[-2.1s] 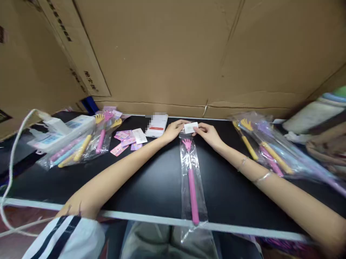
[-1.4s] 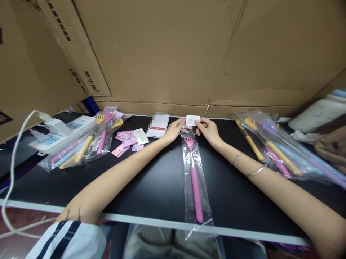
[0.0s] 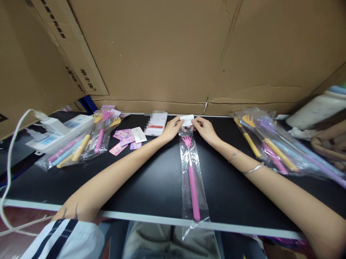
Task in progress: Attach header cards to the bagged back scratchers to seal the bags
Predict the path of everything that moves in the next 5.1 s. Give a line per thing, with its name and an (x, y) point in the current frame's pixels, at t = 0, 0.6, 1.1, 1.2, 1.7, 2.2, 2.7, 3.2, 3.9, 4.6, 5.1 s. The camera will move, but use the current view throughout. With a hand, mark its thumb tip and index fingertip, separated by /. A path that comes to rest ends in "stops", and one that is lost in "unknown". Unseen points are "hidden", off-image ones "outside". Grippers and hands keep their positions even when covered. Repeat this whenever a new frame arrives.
pink and white header card: (187, 120) (186, 122) (186, 125) (186, 125) (187, 128) stops

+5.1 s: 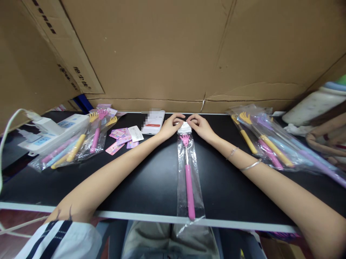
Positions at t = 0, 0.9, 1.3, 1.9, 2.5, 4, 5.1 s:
bagged pink back scratcher: (188, 174) (187, 169) (187, 170) (184, 169) stops

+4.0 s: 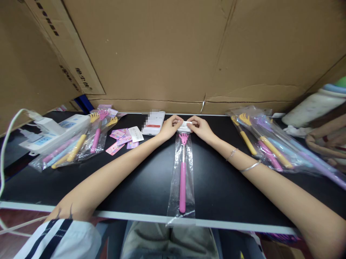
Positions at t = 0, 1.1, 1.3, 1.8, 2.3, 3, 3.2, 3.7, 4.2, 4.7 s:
bagged pink back scratcher: (183, 170) (182, 170) (182, 170) (182, 170) (182, 171) (182, 170) (181, 170) (180, 169) (179, 171) (173, 171)
left hand: (182, 122)/(182, 122) (182, 123)/(182, 123) (182, 124)/(182, 123) (181, 126)/(183, 122) (182, 127)/(183, 123) (182, 129)/(183, 123) (181, 129)/(184, 123) (180, 129)/(183, 122) (184, 128)/(184, 121) (186, 127)/(186, 122)

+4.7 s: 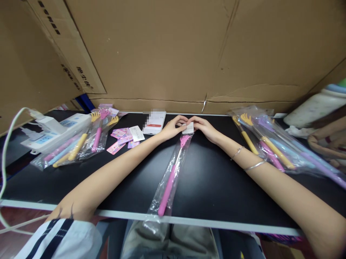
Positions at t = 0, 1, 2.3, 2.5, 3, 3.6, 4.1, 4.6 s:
bagged pink back scratcher: (174, 171) (167, 163) (187, 166) (186, 167) stops
left hand: (187, 127)/(187, 122) (187, 120)/(187, 123) (184, 125)/(183, 123) (185, 123)/(184, 122) (183, 122)/(182, 121) (182, 121)/(182, 121) (180, 121)/(182, 121) (179, 121)/(183, 121)
right hand: (192, 125)/(187, 125) (190, 122)/(188, 121) stops

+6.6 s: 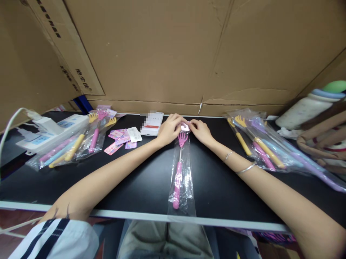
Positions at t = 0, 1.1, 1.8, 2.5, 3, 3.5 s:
pink and white header card: (184, 127) (180, 128) stops
left hand: (180, 125)/(187, 124) (173, 154)/(183, 154) (172, 153)/(181, 154) (172, 152)/(182, 153) (180, 164)/(188, 165) (177, 163)/(181, 165)

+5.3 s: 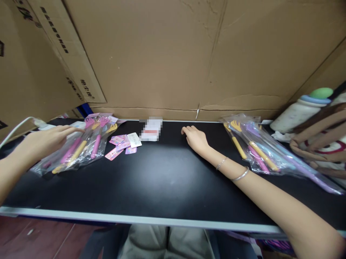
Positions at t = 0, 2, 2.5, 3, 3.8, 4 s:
bagged purple back scratcher: (283, 155) (283, 147) hidden hidden (221, 151) (212, 154)
right hand: (190, 135)/(184, 135) (257, 120)/(264, 119) unknown

